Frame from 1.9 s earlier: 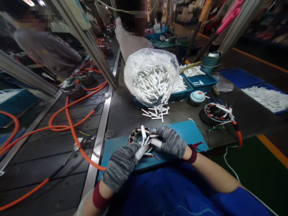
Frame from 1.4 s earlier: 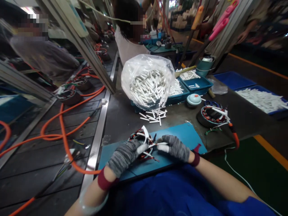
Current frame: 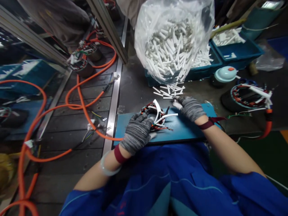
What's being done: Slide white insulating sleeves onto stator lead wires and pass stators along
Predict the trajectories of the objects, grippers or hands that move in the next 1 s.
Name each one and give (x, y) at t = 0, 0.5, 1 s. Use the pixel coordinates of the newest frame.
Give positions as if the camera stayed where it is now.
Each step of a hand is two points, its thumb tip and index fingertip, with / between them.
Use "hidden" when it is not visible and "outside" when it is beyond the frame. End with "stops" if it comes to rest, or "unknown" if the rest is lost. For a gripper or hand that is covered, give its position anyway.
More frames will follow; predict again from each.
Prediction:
white insulating sleeve: (176, 101) (182, 117) (176, 121)
left hand: (157, 132)/(152, 120) (157, 126)/(156, 117) (156, 126)/(158, 120)
right hand: (173, 104)/(172, 100) (186, 116)/(185, 114) (179, 120)/(176, 119)

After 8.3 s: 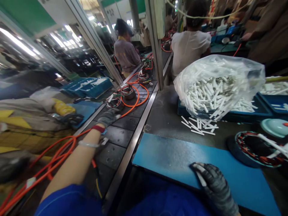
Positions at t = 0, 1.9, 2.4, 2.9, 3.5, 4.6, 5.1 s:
wound stator with orange cable: (128, 92) (130, 104) (146, 121) (167, 143) (167, 145) (174, 151) (176, 154)
right hand: (201, 172)/(193, 166) (202, 171)/(192, 164) (201, 170)/(192, 164) (203, 163)/(198, 158) (172, 129)/(170, 129) (192, 162)/(190, 151) (190, 152)/(186, 149)

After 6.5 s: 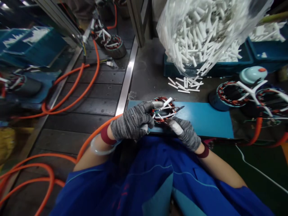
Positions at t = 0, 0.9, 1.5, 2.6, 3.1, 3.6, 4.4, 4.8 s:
wound stator with orange cable: (163, 111) (163, 112) (165, 116) (165, 115) (166, 115) (160, 110) (158, 110) (158, 108)
white insulating sleeve: hidden hidden hidden hidden hidden hidden (186, 102) (179, 105)
left hand: (149, 126)/(152, 127) (165, 108)/(163, 102) (162, 110)/(168, 103) (165, 111)/(161, 110) (175, 114)/(171, 109) (164, 120)/(160, 100) (155, 121)/(157, 116) (152, 118)/(157, 114)
right hand: (169, 120)/(165, 125) (171, 98)/(176, 105) (181, 113)/(173, 107) (165, 111)/(162, 109) (180, 109)/(178, 105) (179, 104)/(180, 102) (183, 104)/(182, 100) (180, 107)/(176, 103)

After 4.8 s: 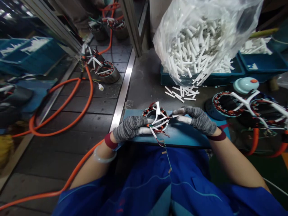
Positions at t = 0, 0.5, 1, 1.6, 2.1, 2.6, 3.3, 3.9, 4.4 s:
white insulating sleeve: (176, 116) (176, 117) (177, 117) (180, 116) (172, 115) (173, 123) (168, 119) (166, 121) (165, 122)
left hand: (148, 130)/(153, 124) (152, 128)/(155, 120) (152, 128)/(156, 120) (152, 129)/(156, 120) (150, 130)/(157, 122) (155, 131)/(159, 123) (152, 130)/(158, 124) (154, 131)/(160, 125) (150, 131)/(159, 131)
right hand: (177, 119)/(173, 114) (177, 120)/(173, 115) (180, 117)/(176, 114) (179, 120)/(177, 115) (169, 118)/(166, 117) (169, 122)/(174, 127) (170, 118)/(168, 130) unknown

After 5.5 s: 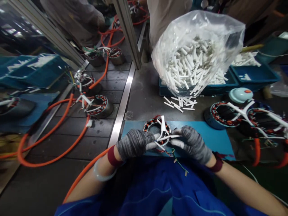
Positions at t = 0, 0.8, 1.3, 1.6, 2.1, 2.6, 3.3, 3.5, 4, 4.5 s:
white insulating sleeve: (172, 136) (169, 135) (169, 140) (168, 139) (178, 126) stops
white insulating sleeve: hidden hidden hidden hidden (178, 107) (187, 142) (178, 140) (176, 139) (175, 142) (171, 143)
left hand: (155, 144)/(160, 135) (154, 143)/(161, 138) (155, 146)/(159, 139) (156, 145)/(159, 138) (158, 141)/(157, 131) (159, 141)/(163, 135) (161, 143)/(163, 138) (162, 144)/(164, 138) (162, 143)/(164, 140) (162, 144)/(158, 132)
right hand: (172, 138)/(170, 134) (170, 128)/(171, 144) (173, 138)/(166, 137) (167, 140)/(162, 139) (180, 110)/(181, 109) (189, 152)/(181, 141) (177, 144)/(172, 136) (172, 141)/(171, 146) (172, 144)/(169, 142) (186, 132)/(178, 136)

